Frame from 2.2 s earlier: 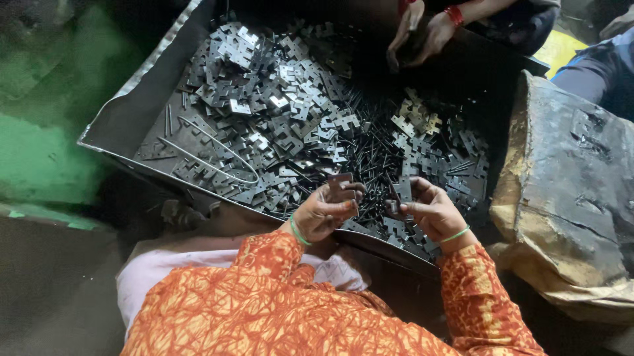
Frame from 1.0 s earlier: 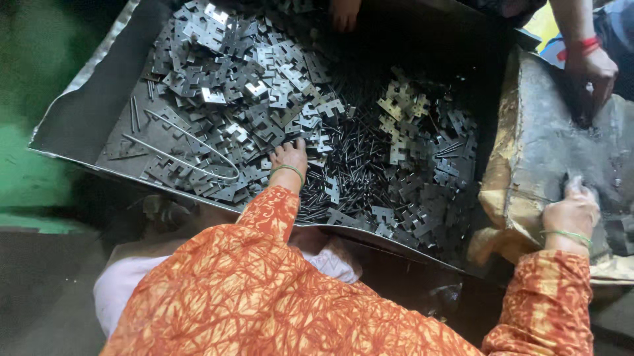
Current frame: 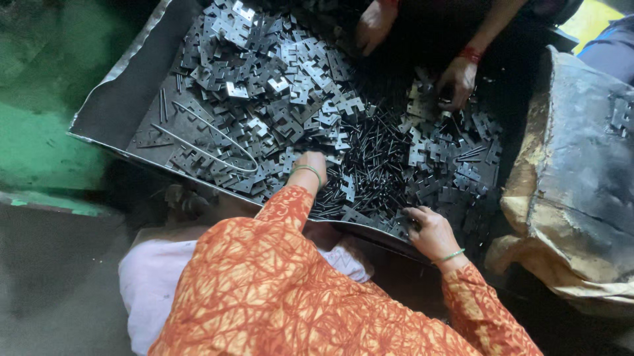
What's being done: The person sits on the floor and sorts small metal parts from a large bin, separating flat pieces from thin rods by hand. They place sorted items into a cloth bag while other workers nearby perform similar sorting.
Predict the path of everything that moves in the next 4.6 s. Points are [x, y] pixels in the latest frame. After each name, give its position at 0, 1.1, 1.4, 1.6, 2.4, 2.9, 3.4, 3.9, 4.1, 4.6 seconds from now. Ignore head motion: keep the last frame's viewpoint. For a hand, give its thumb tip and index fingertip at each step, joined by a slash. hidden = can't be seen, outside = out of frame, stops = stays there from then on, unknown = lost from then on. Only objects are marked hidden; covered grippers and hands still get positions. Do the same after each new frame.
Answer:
notched metal hinge plate: hidden [365, 196] [408, 179] [539, 169] hidden hidden hidden hidden hidden hidden
notched metal hinge plate: [409, 222] [371, 203] [411, 184] [540, 174] hidden hidden hidden hidden hidden hidden
notched metal hinge plate: hidden hidden hidden hidden hidden [266, 139] [258, 148] [252, 147] [287, 167] [344, 161]
notched metal hinge plate: hidden hidden hidden hidden hidden [445, 156] [317, 140] [316, 146] [304, 157] [349, 160]
left hand: [327, 168]/[323, 163] [361, 160]/[372, 171] [329, 176]/[326, 167] [296, 169]/[298, 160] [320, 173]/[301, 159] [285, 145]/[275, 126] [276, 143]/[270, 142] [271, 129]/[274, 135] [268, 135]/[289, 145] [311, 164]/[293, 144]
right hand: [408, 224]/[404, 210] [375, 205]/[376, 184] [420, 192]/[417, 174] [539, 189]/[554, 173] [345, 204]/[346, 187] [463, 152]/[462, 155] [314, 157]/[303, 140] [309, 154]/[307, 138] [306, 166]/[304, 150] [359, 167]/[355, 146]

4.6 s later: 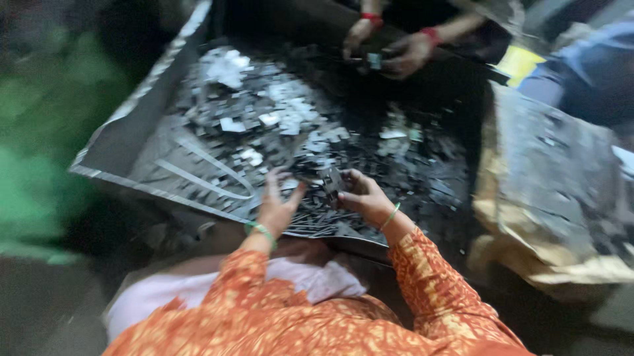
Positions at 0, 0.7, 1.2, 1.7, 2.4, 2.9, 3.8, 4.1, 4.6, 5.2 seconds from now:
notched metal hinge plate: [331, 185] [545, 199] [545, 199] [545, 199] hidden hidden hidden hidden hidden hidden
notched metal hinge plate: [336, 184] [542, 200] [542, 200] [542, 200] hidden hidden hidden hidden hidden hidden
stack of metal hinge plates: hidden hidden hidden [281, 175] [259, 179] [255, 176] [255, 185] [250, 186] [252, 188] [261, 191]
left hand: [299, 191]/[281, 174] [276, 189]/[266, 173] [281, 184]/[272, 173] [278, 166]/[275, 162] [284, 180]/[260, 160] [268, 179]/[259, 157] [249, 169]/[260, 171] [244, 169]/[255, 168] [239, 168]/[256, 168] [243, 168]/[263, 171]
right hand: [344, 191]/[339, 173] [447, 161]/[450, 148] [293, 158]/[276, 137] [302, 174]/[294, 175] [303, 145]/[302, 136] [286, 144]/[267, 118] [300, 159]/[273, 156] [301, 167]/[296, 164] [290, 171]/[287, 142] [295, 169]/[294, 159]

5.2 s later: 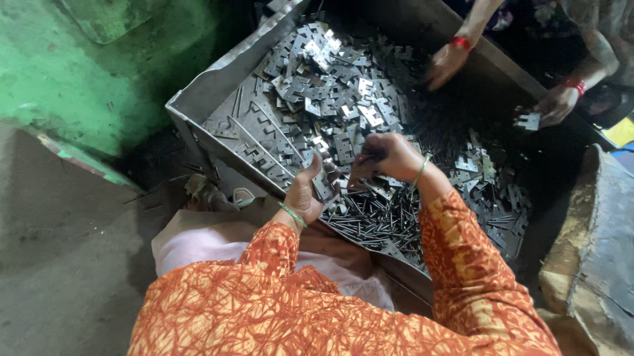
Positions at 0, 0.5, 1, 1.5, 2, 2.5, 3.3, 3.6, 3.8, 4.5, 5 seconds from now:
stack of metal hinge plates: [320, 182] [321, 180] [313, 172] [311, 172] [318, 179] [314, 173] [316, 175] [312, 172] [315, 182] [309, 172] [312, 176]
left hand: [312, 154]/[327, 162] [327, 164]/[330, 166] [323, 159]/[326, 159] [318, 157]/[322, 158] [322, 160]/[325, 162] [317, 158]/[322, 162] [325, 165]/[328, 161] [314, 154]/[321, 159] [302, 150]/[323, 157] [313, 155]/[317, 159] [323, 163]/[323, 159]
right hand: [358, 169]/[360, 159] [364, 153]/[371, 136] [365, 165]/[365, 140] [345, 183]/[356, 151] [352, 154]/[349, 146] [366, 134]/[361, 127] [351, 177]/[352, 155] [364, 166]/[359, 154] [367, 163]/[359, 156] [351, 163]/[351, 155] [348, 150]/[354, 128]

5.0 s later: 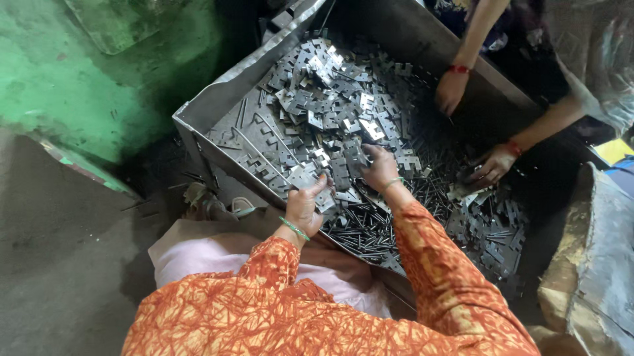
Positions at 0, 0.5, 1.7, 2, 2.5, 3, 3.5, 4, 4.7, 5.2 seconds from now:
stack of metal hinge plates: [313, 188] [322, 193] [321, 196] [318, 188] [341, 205] [333, 214] [337, 210] [339, 209] [347, 201] [340, 192]
notched metal hinge plate: hidden hidden hidden hidden hidden [449, 254] [455, 254] [446, 207] [429, 193] [362, 214]
left hand: [325, 176]/[324, 172] [317, 163]/[331, 181] [315, 168]/[330, 176] [330, 182]/[329, 177] [351, 207]/[352, 203] [348, 209]/[343, 207] [349, 205]/[348, 197] [355, 204]/[351, 197] [361, 199]/[360, 191] [360, 201]/[357, 194]
right hand: [349, 163]/[355, 141] [357, 158]/[351, 144] [351, 193]/[352, 184] [376, 188]/[376, 175] [450, 280]/[452, 269] [428, 255]/[461, 241] [463, 244]/[466, 236] [436, 204]/[447, 192] [420, 188]/[423, 179] [365, 222]/[366, 199]

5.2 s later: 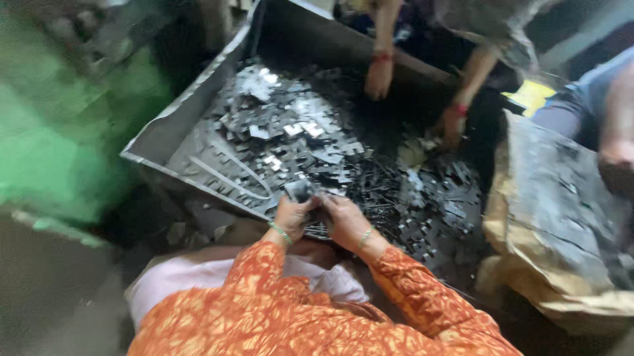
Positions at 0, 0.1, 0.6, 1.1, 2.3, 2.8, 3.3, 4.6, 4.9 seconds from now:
stack of metal hinge plates: [298, 192] [300, 194] [297, 207] [297, 207] [305, 200] [303, 197] [307, 198] [302, 207] [298, 209]
notched metal hinge plate: [319, 205] [323, 206] [612, 216] [572, 227] [572, 227] hidden hidden hidden hidden
notched metal hinge plate: hidden hidden hidden hidden [393, 190] [324, 189] [327, 184] [333, 188] [554, 191]
left hand: [318, 195]/[315, 190] [315, 198]/[312, 189] [296, 196]/[300, 192] [300, 198]/[300, 194] [315, 194]/[314, 187] [315, 194]/[314, 186] [317, 192]/[316, 186] [307, 199]/[307, 192] [297, 194]/[301, 189]
right hand: [326, 212]/[321, 191] [329, 206]/[328, 189] [582, 222]/[617, 205] [440, 265]/[429, 250] [380, 197]/[380, 181] [328, 193]/[323, 158] [322, 185]/[324, 169] [341, 198]/[342, 179] [542, 203]/[554, 185]

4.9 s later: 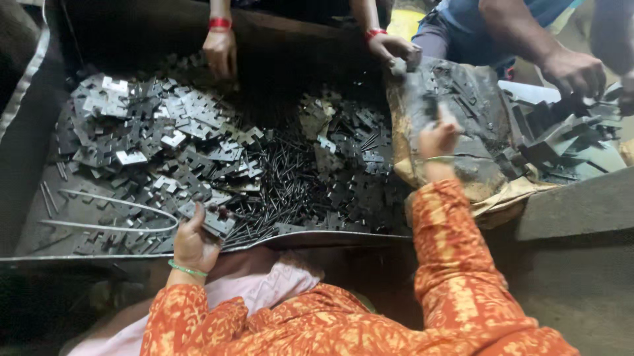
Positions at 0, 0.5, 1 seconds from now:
notched metal hinge plate: [432, 109] [448, 138] [448, 138]
left hand: [199, 205]/[202, 198] [204, 210]/[206, 205] [205, 206]/[215, 200]
right hand: [427, 122]/[431, 103] [361, 186]/[349, 172] [339, 156]/[336, 150]

